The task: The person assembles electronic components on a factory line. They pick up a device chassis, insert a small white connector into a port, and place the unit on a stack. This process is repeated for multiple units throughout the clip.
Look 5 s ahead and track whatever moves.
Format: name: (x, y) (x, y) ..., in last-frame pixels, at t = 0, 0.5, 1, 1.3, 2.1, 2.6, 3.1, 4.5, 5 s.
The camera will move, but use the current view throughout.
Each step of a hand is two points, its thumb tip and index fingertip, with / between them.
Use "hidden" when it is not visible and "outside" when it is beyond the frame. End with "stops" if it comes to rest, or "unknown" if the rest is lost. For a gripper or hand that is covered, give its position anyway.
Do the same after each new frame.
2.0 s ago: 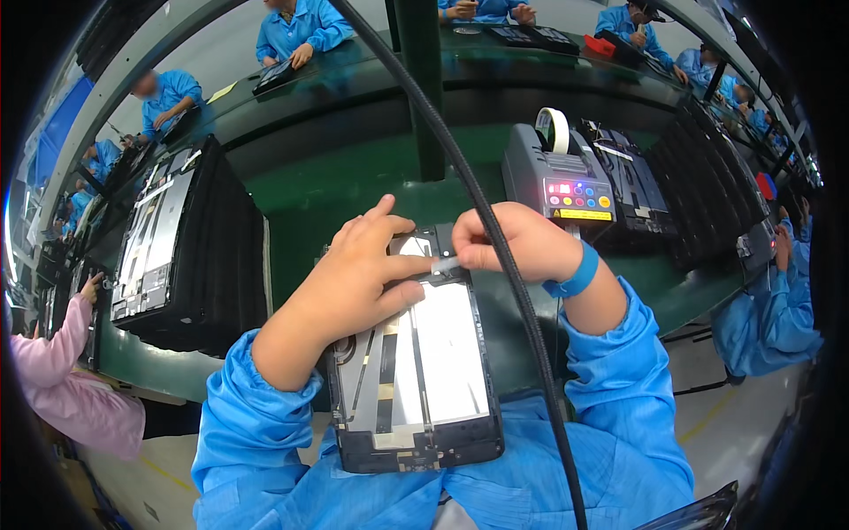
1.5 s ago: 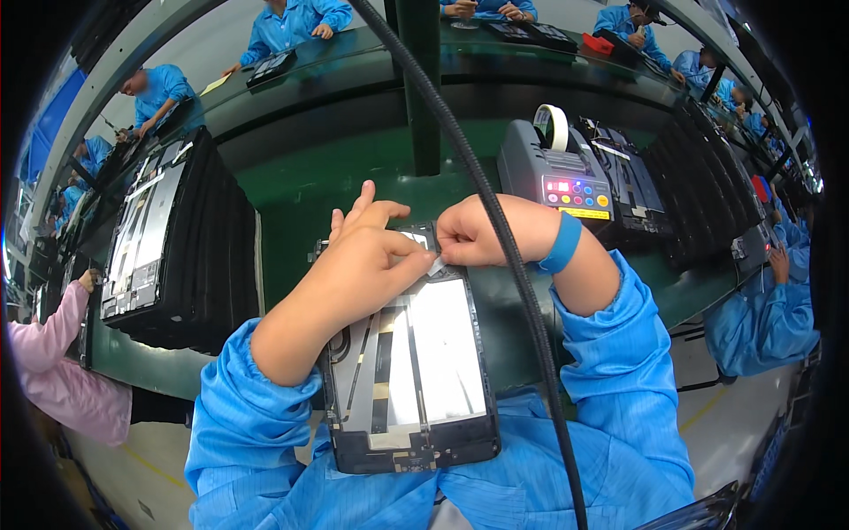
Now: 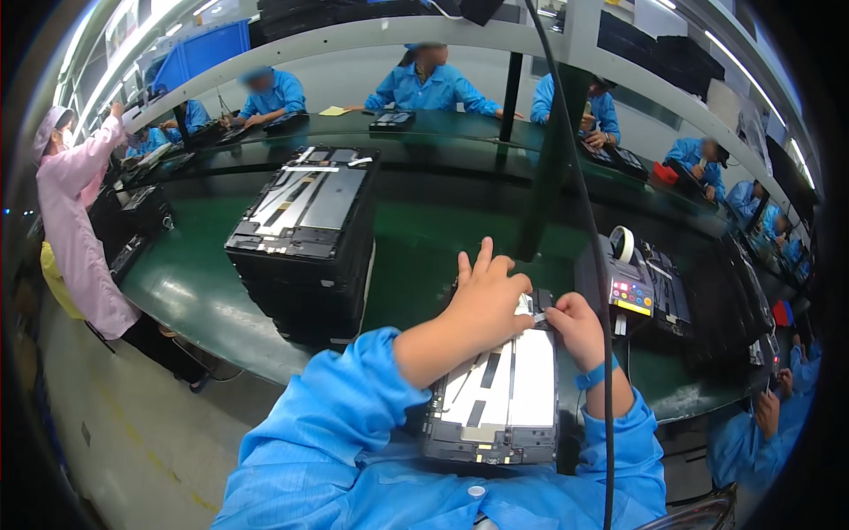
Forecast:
black tablet chassis with silver plate: (496, 379) (501, 368) (330, 178) (295, 178) (298, 185) stops
black tablet chassis with silver plate: hidden hidden (484, 378) (484, 378) (484, 378) (484, 378) (484, 378) (487, 377) (493, 393)
small white tape strip: (539, 318) (544, 309) (424, 187) (354, 127) (359, 147) stops
small white tape strip: hidden hidden hidden hidden hidden hidden hidden (557, 346) (561, 363)
small white tape strip: hidden hidden hidden hidden hidden hidden hidden (566, 358) (571, 376)
left hand: (527, 322)/(522, 293) (470, 441)/(442, 346) (223, 178)/(270, 128) (203, 149)/(254, 142) (387, 398)/(390, 383) (431, 413)/(433, 401) (476, 430)/(480, 401) (433, 357)/(444, 337) (436, 373)/(450, 351)
right hand: (547, 312)/(552, 310) (559, 412)/(557, 346) (406, 221)/(400, 154) (328, 200)/(370, 164) (617, 329)/(610, 321) (614, 321)/(601, 330) (525, 415)/(519, 410) (553, 366)/(546, 353) (563, 384)/(548, 372)

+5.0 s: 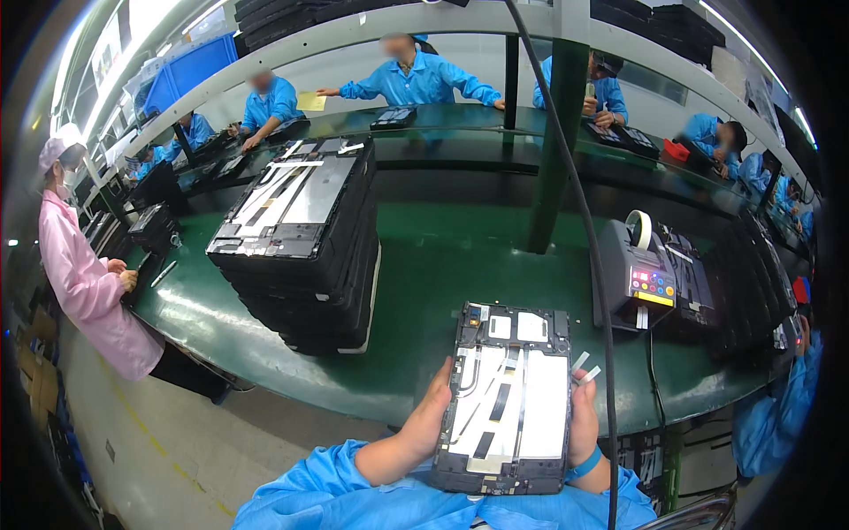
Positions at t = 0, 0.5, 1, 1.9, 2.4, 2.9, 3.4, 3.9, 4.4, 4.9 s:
small white tape strip: (580, 362) (579, 361) (618, 346) (463, 305) (455, 296) (470, 299) (466, 321) (465, 331) (473, 329) (482, 328)
small white tape strip: (590, 375) (589, 374) (631, 352) (474, 296) (461, 282) (480, 280) hidden hidden hidden (492, 299)
left hand: (446, 381)/(462, 355) (445, 381)/(461, 358) (430, 382)/(441, 357) (454, 367)/(455, 342) (456, 372)/(458, 346) (461, 369)/(472, 336) stops
right hand: (582, 384)/(567, 371) (583, 382)/(568, 369) (614, 364)/(613, 354) (491, 341)/(485, 309) (482, 321)/(476, 299) (484, 328)/(491, 304) (483, 339)/(487, 334) (482, 342)/(480, 336) (488, 338)/(494, 324) (494, 319)/(502, 322)

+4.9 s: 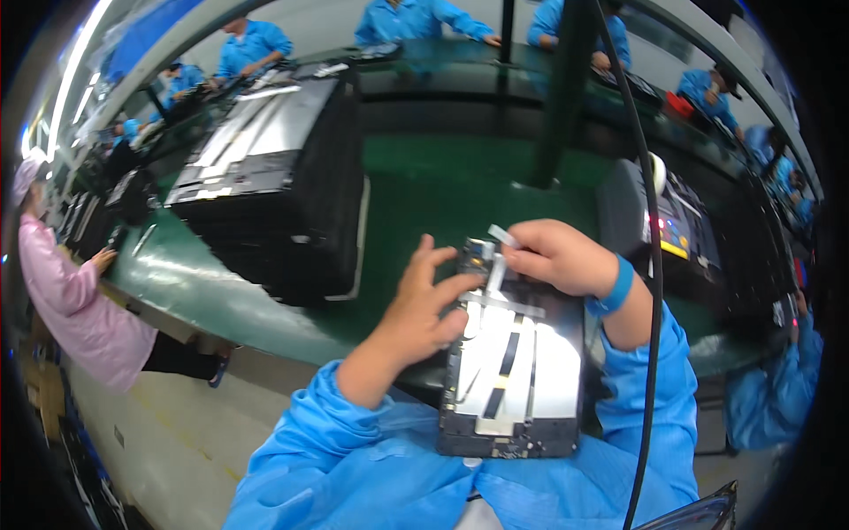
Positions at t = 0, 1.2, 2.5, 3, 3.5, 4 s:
small white tape strip: (501, 236) (496, 228) hidden (603, 302) (591, 237) (571, 236)
left hand: (464, 316)/(476, 282) (472, 318)/(478, 282) (514, 370)/(509, 342) (569, 324)/(579, 283) (541, 322)/(567, 293) (534, 318)/(555, 284)
right hand: (505, 259)/(512, 262) (502, 256)/(510, 245) (522, 369)/(528, 360) (610, 309)/(605, 315) (582, 274)/(590, 251) (576, 277)/(577, 253)

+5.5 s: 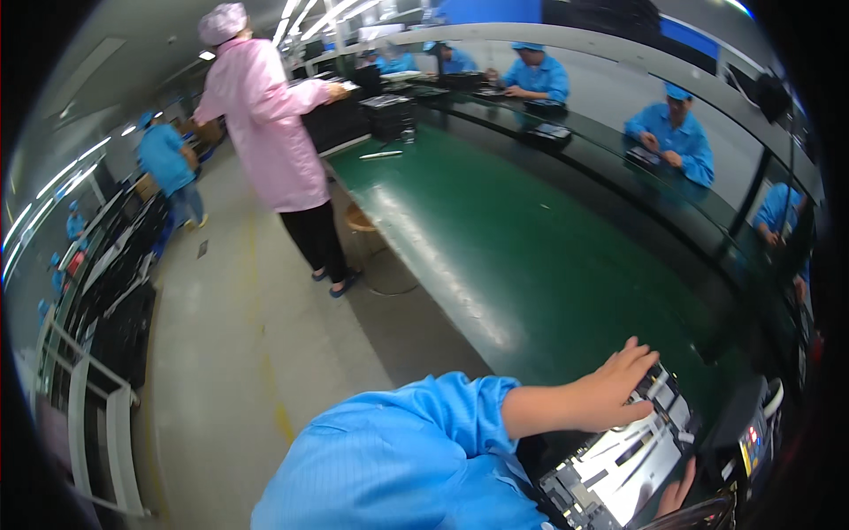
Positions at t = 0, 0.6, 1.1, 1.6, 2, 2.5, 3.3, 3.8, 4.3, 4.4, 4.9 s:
black tablet chassis with silver plate: (626, 457) (631, 411) (533, 292) (509, 273) (522, 279) stops
small white tape strip: hidden hidden hidden hidden hidden hidden hidden (646, 362) (644, 362) (646, 368) (655, 382)
left hand: (642, 413)/(651, 366) (618, 415)/(629, 344) (516, 269)/(521, 245) (484, 252)/(492, 231) (559, 427)/(587, 409) (607, 475)/(624, 453) (602, 452)/(614, 439) (617, 411)/(630, 394) (610, 413)/(624, 399) (612, 411)/(629, 396) (609, 413)/(633, 399)
right hand: (665, 490)/(676, 474) (649, 483)/(666, 457) (670, 500)/(687, 475) (683, 518)/(696, 510) (726, 466)/(714, 464) (654, 487)/(651, 480) (644, 481)/(645, 480) (643, 405)/(657, 374) (644, 392)/(654, 372) (644, 396)/(656, 377) (653, 402)/(660, 393)

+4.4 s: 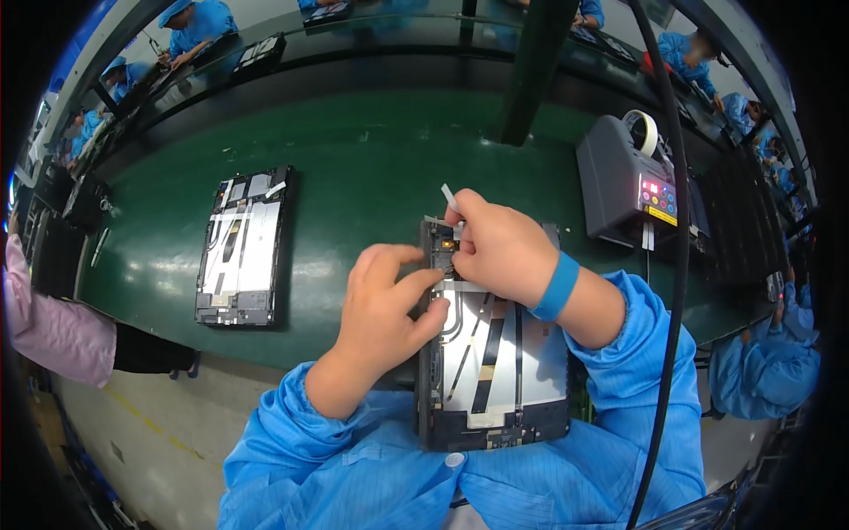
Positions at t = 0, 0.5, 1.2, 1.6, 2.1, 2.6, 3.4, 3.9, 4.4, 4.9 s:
black tablet chassis with silver plate: (495, 342) (495, 342) (495, 342) (495, 342) (495, 342) (495, 342) (495, 342) (495, 342) (495, 342) (493, 310)
small white tape strip: (435, 221) (458, 232) hidden hidden hidden (458, 243) (458, 243) hidden hidden hidden
small white tape strip: (450, 197) (465, 213) (444, 238) (440, 243) (440, 241) (432, 195) (469, 191) (464, 183) hidden hidden
left hand: (436, 301)/(439, 272) (437, 301)/(449, 267) (433, 301)/(446, 267) (433, 300)/(446, 267) (433, 301)/(447, 265) (431, 300)/(449, 269) (431, 296)/(452, 269) (430, 299)/(445, 264) (512, 352)/(499, 348) (462, 270)/(416, 223)
right hand: (462, 250)/(458, 220) (477, 254)/(476, 237) (466, 263)/(478, 247) (466, 262)/(471, 249) (464, 260)/(471, 248) (462, 255)/(460, 231) (463, 243)/(481, 224) (460, 230)/(480, 219) (524, 326)/(525, 303) (552, 301)/(562, 262)

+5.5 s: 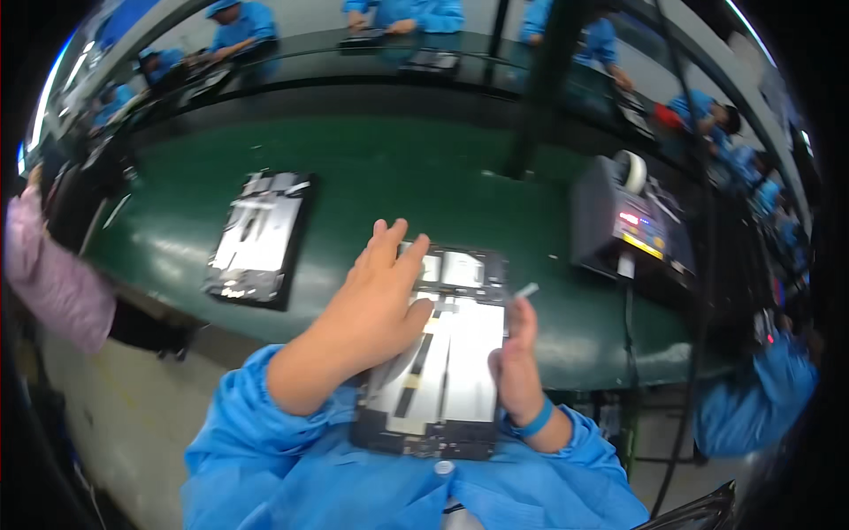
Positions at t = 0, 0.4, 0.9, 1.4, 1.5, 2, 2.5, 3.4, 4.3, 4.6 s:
black tablet chassis with silver plate: (435, 352) (438, 354) (438, 354) (438, 354) (438, 354) (438, 354) (438, 354) (258, 230) (256, 226) (266, 220)
small white tape strip: (527, 291) (558, 284) (516, 228) (487, 296) (488, 294) (495, 289) (498, 289) (309, 162) hidden hidden
left hand: (416, 303)/(415, 247) (469, 320)/(491, 288) (467, 323)/(490, 286) (463, 302)/(482, 281) (467, 299)/(482, 281) (480, 292)/(481, 283) (456, 301)/(467, 256) (221, 234)/(226, 191) (211, 223)/(212, 197) (310, 325)/(317, 299)
right hand: (507, 345)/(520, 300) (534, 324)/(548, 285) (506, 283)/(513, 241) (498, 289)/(501, 285) (498, 288)/(503, 285) (505, 288)/(524, 282) (517, 284)/(522, 283) (501, 353)/(470, 294) (610, 299)/(612, 286) (629, 266)/(617, 273)

